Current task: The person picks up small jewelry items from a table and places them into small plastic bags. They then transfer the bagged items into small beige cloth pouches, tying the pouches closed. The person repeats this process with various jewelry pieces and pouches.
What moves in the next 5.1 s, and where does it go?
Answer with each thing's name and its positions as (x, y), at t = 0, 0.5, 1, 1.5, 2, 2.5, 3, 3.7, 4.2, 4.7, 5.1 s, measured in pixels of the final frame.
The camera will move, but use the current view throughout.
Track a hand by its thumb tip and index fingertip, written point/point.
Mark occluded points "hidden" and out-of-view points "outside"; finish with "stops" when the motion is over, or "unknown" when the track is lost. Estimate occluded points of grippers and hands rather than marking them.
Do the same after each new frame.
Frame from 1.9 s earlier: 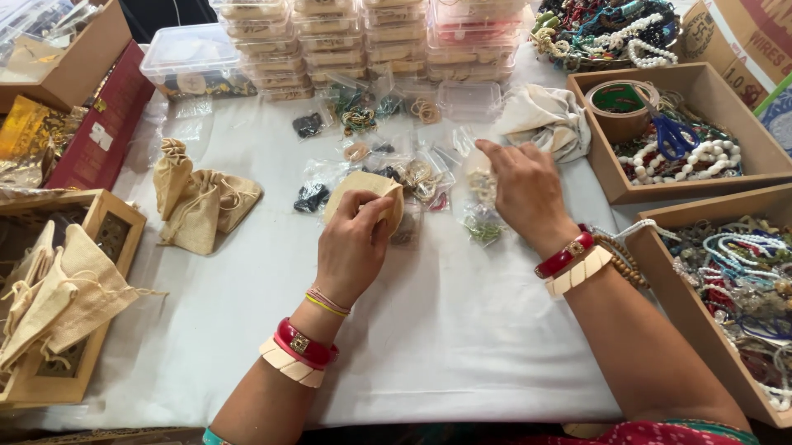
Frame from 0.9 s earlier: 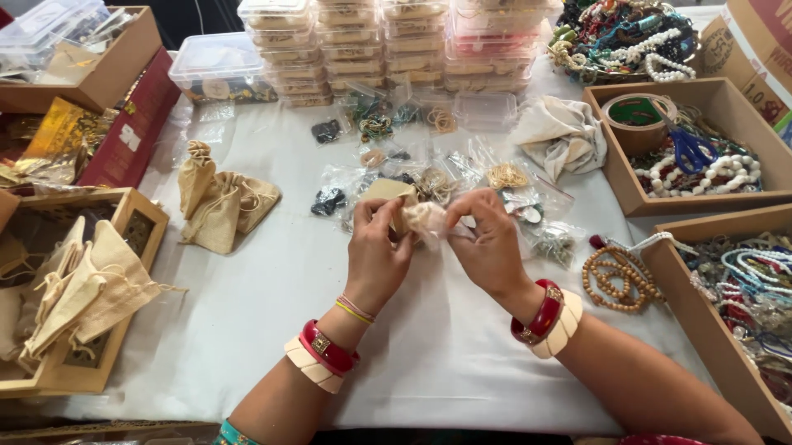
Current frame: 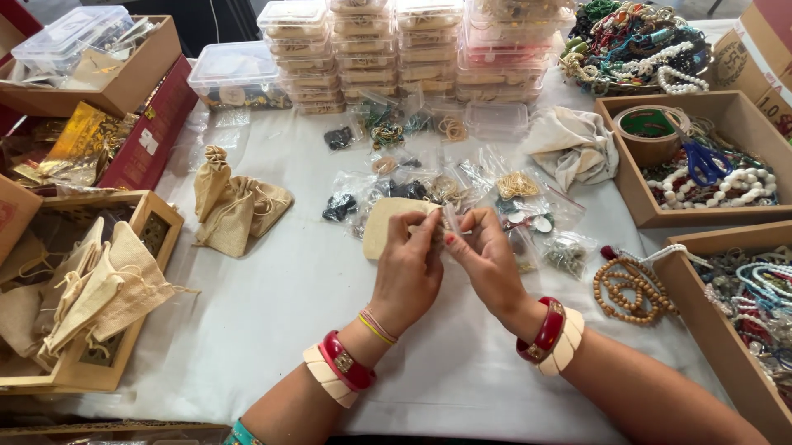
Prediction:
beige drawstring cloth pouch: (394, 222) (417, 263) (449, 275) (446, 276) (429, 254) (444, 234) (328, 189) (252, 183) stops
beige drawstring cloth pouch: hidden hidden hidden hidden hidden hidden hidden hidden hidden (83, 300) (111, 266)
clear packet of white beads: (447, 222) (435, 260) (433, 226) hidden hidden hidden hidden hidden hidden hidden hidden
left hand: (435, 250)/(437, 210) (409, 264)/(439, 230) (406, 232)/(429, 205) (425, 248)/(425, 217) (416, 253)/(410, 229) (410, 250)/(394, 212) (328, 196)/(310, 200) (237, 188)/(221, 182) (57, 338)/(50, 337) (97, 322)/(60, 306) (85, 283)/(74, 276)
right hand: (453, 235)/(463, 228) (447, 282)/(440, 251) (456, 237)/(469, 228) (451, 247)/(463, 238) (466, 235)/(460, 221) (491, 214)/(488, 212) (473, 228)/(469, 216) (448, 244)/(445, 231) (446, 246)/(443, 235) stops

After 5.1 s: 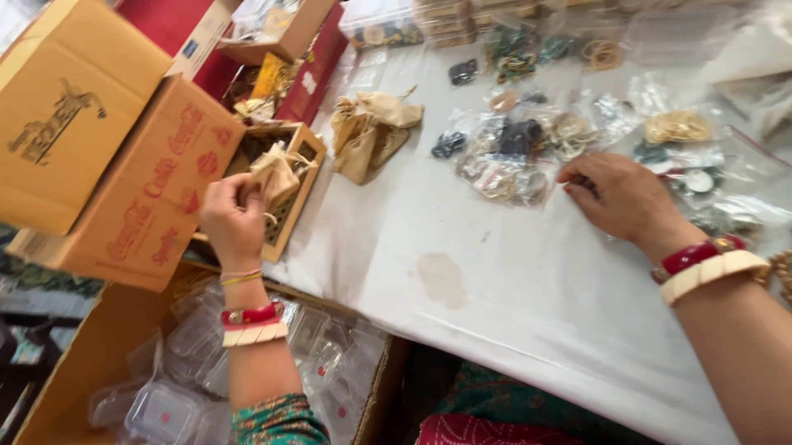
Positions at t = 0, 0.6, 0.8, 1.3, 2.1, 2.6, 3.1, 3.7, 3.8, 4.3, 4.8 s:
beige drawstring cloth pouch: (273, 176) (441, 223) (442, 222) (623, 169) (403, 187) (411, 181) (440, 154) (444, 134) (447, 131) (457, 145) (552, 149)
beige drawstring cloth pouch: (281, 184) (433, 207) (409, 214) stops
clear packet of golden beads: (676, 127) (676, 127) (676, 127) (676, 127) (676, 127) (676, 127) (637, 129) (641, 135) (645, 113) (561, 145) hidden
left hand: (258, 186)/(252, 180) (439, 229)/(421, 219) (432, 230)/(420, 228) (531, 148)/(526, 147) (545, 238)/(573, 154) (532, 228)/(546, 151) (530, 193)/(522, 133) (525, 175)/(500, 115) (525, 173)/(499, 115) (527, 180)/(510, 130) (535, 175)/(535, 134)
right hand: (570, 188)/(566, 179) (565, 188)/(562, 181) (563, 189)/(559, 182) (559, 199)/(565, 166) (531, 210)/(525, 207) (516, 204)/(517, 196) (642, 126)/(667, 97) (641, 148)/(668, 131) (639, 131)/(667, 111) (549, 160)/(567, 137) (564, 148)/(558, 131)

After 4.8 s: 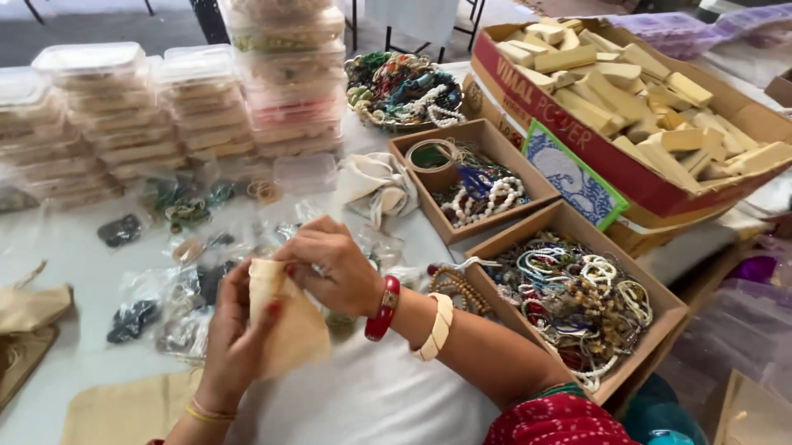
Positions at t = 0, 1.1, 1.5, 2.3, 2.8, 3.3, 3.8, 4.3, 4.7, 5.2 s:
beige drawstring cloth pouch: (285, 319) (277, 317) (278, 310) (158, 299) outside stops
beige drawstring cloth pouch: (124, 414) (124, 414) (124, 414) (124, 414) (124, 414) (124, 414) (231, 377) (242, 377) (241, 377) (235, 378)
clear packet of silver jewelry: hidden hidden hidden (274, 316) (274, 316) (274, 316) (289, 324) (300, 325) (307, 311) (300, 321)
left hand: (278, 304)/(261, 264) (228, 282)/(229, 280) (198, 274)/(197, 278) (191, 272)/(171, 261) (87, 311)/(65, 310) (205, 332)/(191, 324) (233, 350)/(220, 352) (248, 362)/(259, 353) (244, 363)/(263, 343) (246, 352)/(248, 343)
right hand: (293, 270)/(281, 259) (305, 283)/(310, 272) (309, 281)/(296, 248) (301, 284)/(292, 262) (305, 301)/(290, 288) (311, 279)/(305, 277) (300, 341)/(307, 324) (316, 323)/(280, 296) (315, 301)/(308, 299) (309, 321)/(302, 314)

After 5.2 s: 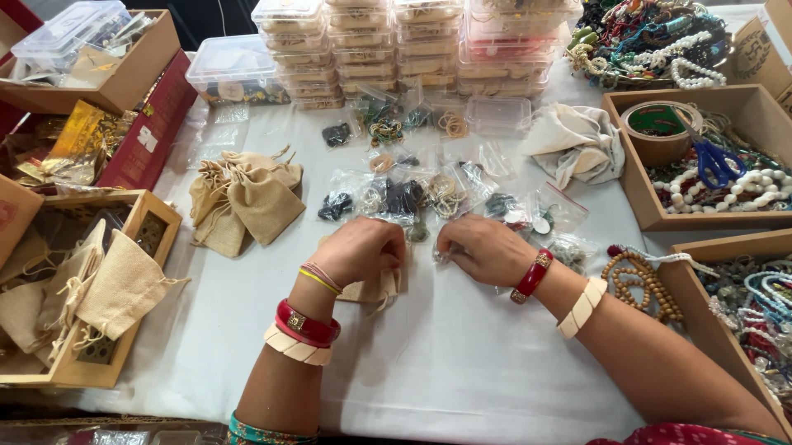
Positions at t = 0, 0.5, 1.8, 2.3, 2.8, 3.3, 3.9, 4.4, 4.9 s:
beige drawstring cloth pouch: (374, 282) (396, 269) (421, 254) (434, 231) (431, 235) (428, 243) (438, 253) (436, 255) (437, 238)
left hand: (392, 263)/(395, 256) (411, 254)/(420, 226) (418, 224)/(420, 216) (370, 206)/(371, 201) (418, 229)/(411, 202) (414, 227)/(414, 215) (431, 220)/(423, 198) (429, 227)/(420, 227) (426, 215)/(417, 218)
right hand: (451, 256)/(447, 248) (440, 265)/(435, 251) (458, 222)/(464, 174) (494, 188)/(490, 184) (468, 219)/(466, 213) (450, 236)/(450, 222) (452, 231)/(447, 226) (458, 230)/(450, 227) (437, 248)/(443, 222)

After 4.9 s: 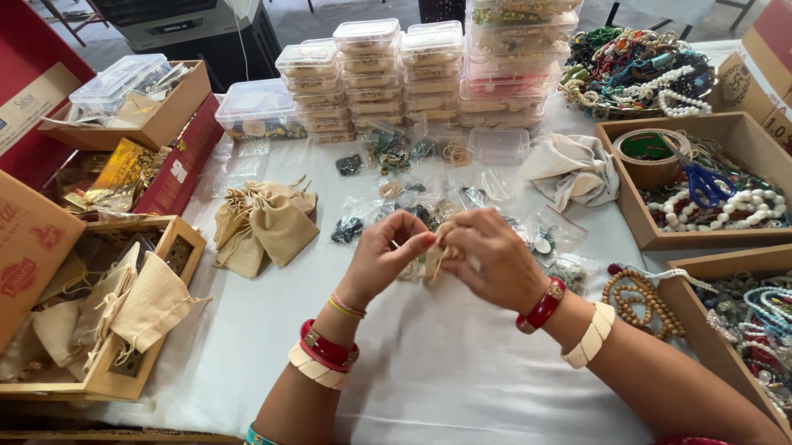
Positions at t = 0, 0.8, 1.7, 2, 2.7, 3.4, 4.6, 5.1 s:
beige drawstring cloth pouch: (439, 253) (436, 244) (435, 245) (369, 211) (241, 247) (238, 254) stops
beige drawstring cloth pouch: (152, 303) (152, 303) (152, 303) (152, 303) (152, 303) (75, 314) (413, 214) (431, 217)
left hand: (430, 236)/(422, 239) (422, 240)/(422, 231) (433, 254)/(413, 204) (361, 195)/(356, 190) (219, 235)/(221, 226) (151, 259)/(140, 257) (448, 241)/(429, 235) (438, 240)/(441, 237)
right hand: (441, 266)/(446, 242) (462, 235)/(460, 226) (463, 241)/(460, 234) (461, 240)/(457, 222) (451, 258)/(444, 243) (448, 259)/(441, 243) (454, 242)/(453, 235) (454, 247)/(454, 243)

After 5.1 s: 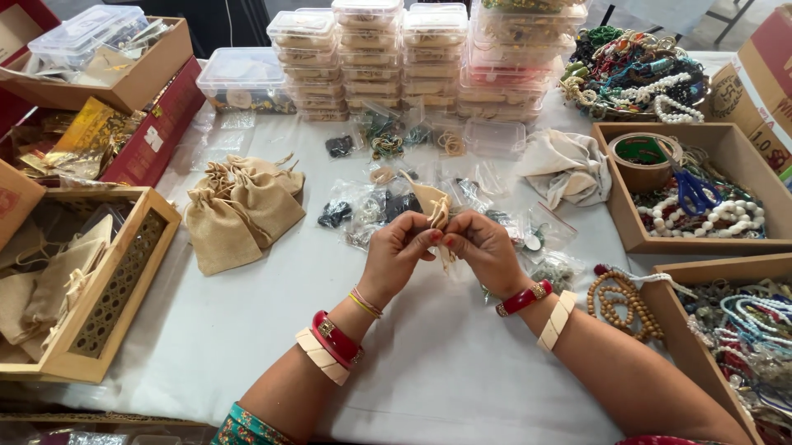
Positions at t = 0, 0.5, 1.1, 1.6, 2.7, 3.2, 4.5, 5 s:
beige drawstring cloth pouch: (432, 208) (437, 221) (421, 229) (431, 242) (427, 226) (423, 229) (429, 248) (432, 241)
clear packet with white discs: (531, 241) (531, 241) (496, 249) (435, 231) hidden hidden hidden hidden
left hand: (433, 231)/(436, 228) (432, 238)/(440, 234) (409, 236)/(423, 215) (422, 248)/(434, 224) (423, 236)/(429, 197) (430, 242)/(425, 206) (408, 220)/(417, 213) (377, 215)/(377, 208)
right hand: (449, 239)/(449, 235) (468, 219)/(469, 210) (503, 274)/(503, 259) (456, 227)/(452, 226) (445, 249)/(442, 246) (446, 258)/(439, 240) (459, 242)/(454, 206) (502, 211)/(492, 208)

